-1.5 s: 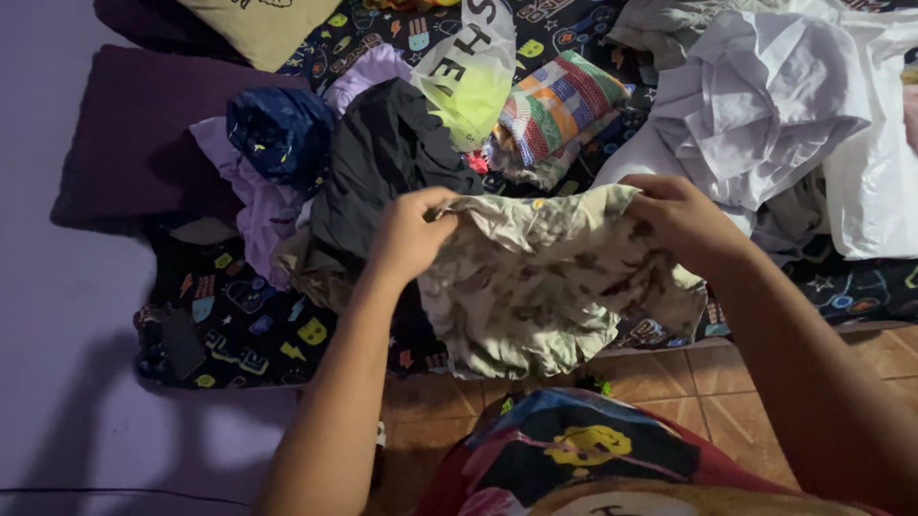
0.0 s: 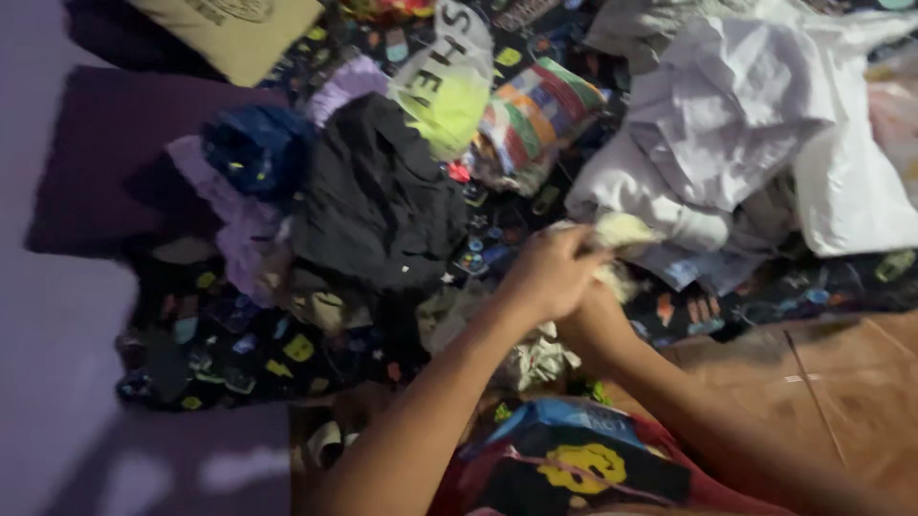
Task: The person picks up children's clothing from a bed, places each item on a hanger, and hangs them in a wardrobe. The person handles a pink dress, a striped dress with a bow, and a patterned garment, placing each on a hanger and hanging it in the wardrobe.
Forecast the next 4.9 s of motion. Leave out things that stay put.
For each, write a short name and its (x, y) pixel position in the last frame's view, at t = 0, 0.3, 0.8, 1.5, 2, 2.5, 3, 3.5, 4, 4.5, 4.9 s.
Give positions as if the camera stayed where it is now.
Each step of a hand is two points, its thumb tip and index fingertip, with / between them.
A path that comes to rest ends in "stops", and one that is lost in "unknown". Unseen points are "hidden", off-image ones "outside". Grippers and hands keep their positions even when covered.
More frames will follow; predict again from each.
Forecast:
cream patterned garment: (552, 315) (654, 360) (618, 433) outside outside outside outside outside outside outside outside
left hand: (614, 250)/(601, 228) (717, 387)/(735, 363) outside (631, 438)/(614, 446) outside outside outside outside outside outside outside
right hand: (557, 326)/(545, 298) (574, 349)/(569, 318) (561, 424)/(562, 387) outside outside outside outside outside outside outside outside

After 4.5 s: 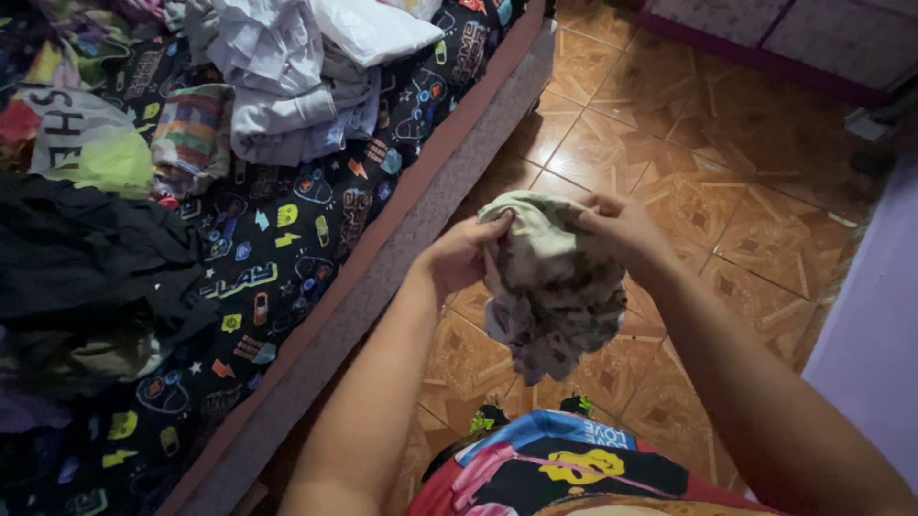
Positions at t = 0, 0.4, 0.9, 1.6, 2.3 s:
cream patterned garment: (552, 284) (545, 275) (559, 261) (520, 267) (541, 342)
left hand: (507, 215)/(528, 215) (524, 210)/(569, 225) (540, 212)/(570, 225) (558, 230)/(550, 234) (557, 299)/(543, 286)
right hand: (576, 213)/(571, 216) (567, 282)/(567, 259) (560, 252)/(543, 245) (579, 246)/(579, 197) (588, 270)/(585, 258)

